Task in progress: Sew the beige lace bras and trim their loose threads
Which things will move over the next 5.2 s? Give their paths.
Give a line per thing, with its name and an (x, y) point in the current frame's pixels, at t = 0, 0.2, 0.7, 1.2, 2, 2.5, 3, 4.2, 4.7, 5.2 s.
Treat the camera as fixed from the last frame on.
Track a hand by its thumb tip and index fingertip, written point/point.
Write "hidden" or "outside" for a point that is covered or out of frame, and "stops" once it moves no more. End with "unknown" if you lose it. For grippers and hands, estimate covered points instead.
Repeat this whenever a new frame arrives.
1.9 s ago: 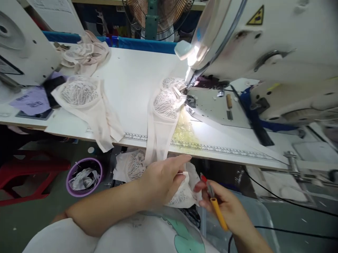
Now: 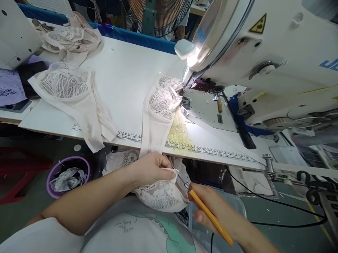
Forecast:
scissors with orange and red handles: (194, 195) (194, 195) (193, 195) (192, 194) (179, 209) (191, 248) (228, 197) hidden hidden (131, 164)
beige lace bra: (163, 193) (163, 192) (162, 192) (162, 192) (152, 188) (144, 218) (161, 192) (182, 170) stops
beige lace bra: (161, 109) (161, 109) (161, 109) (161, 109) (161, 109) (161, 109) (161, 109) hidden hidden (130, 156)
left hand: (177, 177)/(166, 178) (177, 176)/(166, 178) (178, 175)/(169, 178) (178, 175)/(169, 177) (167, 173)/(162, 175) (121, 195)/(125, 181) unknown
right hand: (195, 216)/(198, 206) (194, 213)/(197, 206) (196, 214)/(191, 208) (182, 201)/(193, 206) (178, 208)/(174, 203) (175, 252)/outside (213, 194)/(219, 196) unknown

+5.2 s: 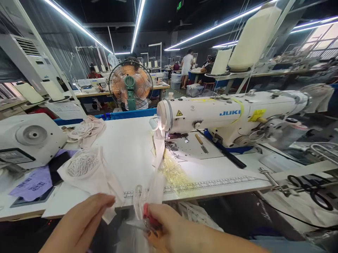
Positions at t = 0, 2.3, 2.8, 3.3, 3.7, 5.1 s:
scissors with orange and red handles: (147, 225) hidden hidden outside (205, 225) (200, 212)
beige lace bra: (144, 214) hidden hidden outside outside (218, 242)
beige lace bra: (158, 149) hidden hidden (172, 177) stops

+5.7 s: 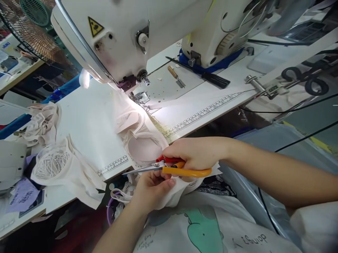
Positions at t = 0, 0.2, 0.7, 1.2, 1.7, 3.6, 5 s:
scissors with orange and red handles: (168, 167) (167, 169) (170, 175) (207, 192) (200, 192) (191, 196) (198, 164)
beige lace bra: (178, 188) (180, 189) (181, 194) (177, 193) (176, 191) (172, 199) (180, 195)
left hand: (175, 181)/(169, 183) (177, 180)/(172, 181) (177, 181)/(174, 179) (166, 182)/(162, 186) (172, 182)/(166, 187) (164, 200)/(164, 202) (177, 182)/(171, 164)
right hand: (181, 175)/(181, 166) (180, 174)/(181, 166) (180, 179)/(183, 171) (213, 216)/(222, 200) (199, 211)/(214, 197) (186, 200)/(183, 193) (179, 175)/(184, 173)

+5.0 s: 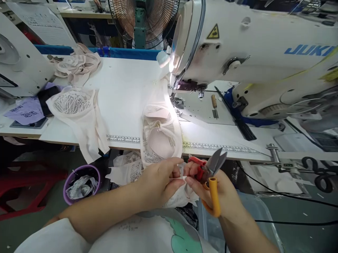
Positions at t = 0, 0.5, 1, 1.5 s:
scissors with orange and red handles: (210, 179) (205, 187) (200, 194) (198, 197)
beige lace bra: (180, 193) (170, 192) (165, 192) (164, 196)
left hand: (183, 182)/(186, 165) (182, 179)/(173, 184) (180, 178)/(169, 181) (178, 182)/(168, 182)
right hand: (186, 178)/(191, 179) (202, 201)/(193, 190) (197, 213)/(200, 205) (188, 202)/(201, 207)

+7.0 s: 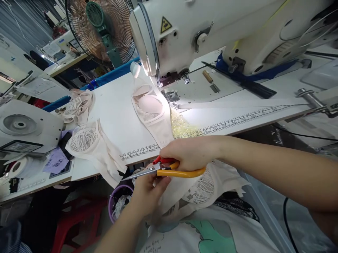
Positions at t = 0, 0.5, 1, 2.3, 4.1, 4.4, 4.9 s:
scissors with orange and red handles: (163, 169) (159, 159) (157, 158) (187, 180) (206, 187) (202, 188) (214, 190)
beige lace bra: (170, 193) (166, 187) (167, 187) (165, 190) (188, 196) (179, 200) (176, 201)
left hand: (168, 176)/(168, 177) (164, 170)/(159, 175) (167, 168)/(160, 173) (163, 166)/(158, 173) (185, 188)/(180, 192) (169, 189)/(175, 190) (154, 178)/(159, 180)
right hand: (173, 172)/(177, 165) (168, 162)/(172, 157) (169, 161)/(172, 156) (183, 194)/(199, 191) (206, 193)/(205, 185) (192, 192)/(207, 188) (199, 188)/(204, 195)

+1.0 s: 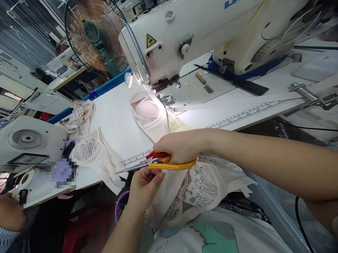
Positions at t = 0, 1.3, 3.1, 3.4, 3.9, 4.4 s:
scissors with orange and red handles: (155, 162) (187, 182) (207, 189) (202, 190) (214, 192) (249, 172)
beige lace bra: (166, 191) (166, 194) (189, 199) (180, 204) (176, 204) (206, 192)
left hand: (166, 172)/(160, 177) (162, 170)/(159, 177) (185, 191)/(182, 195) (171, 193)/(176, 194) (153, 182)/(159, 184) (192, 173)/(188, 155)
right hand: (167, 164)/(170, 159) (184, 197)/(199, 193) (207, 195)/(206, 187) (193, 194)/(207, 189) (199, 191)/(204, 197) (227, 181)/(223, 172)

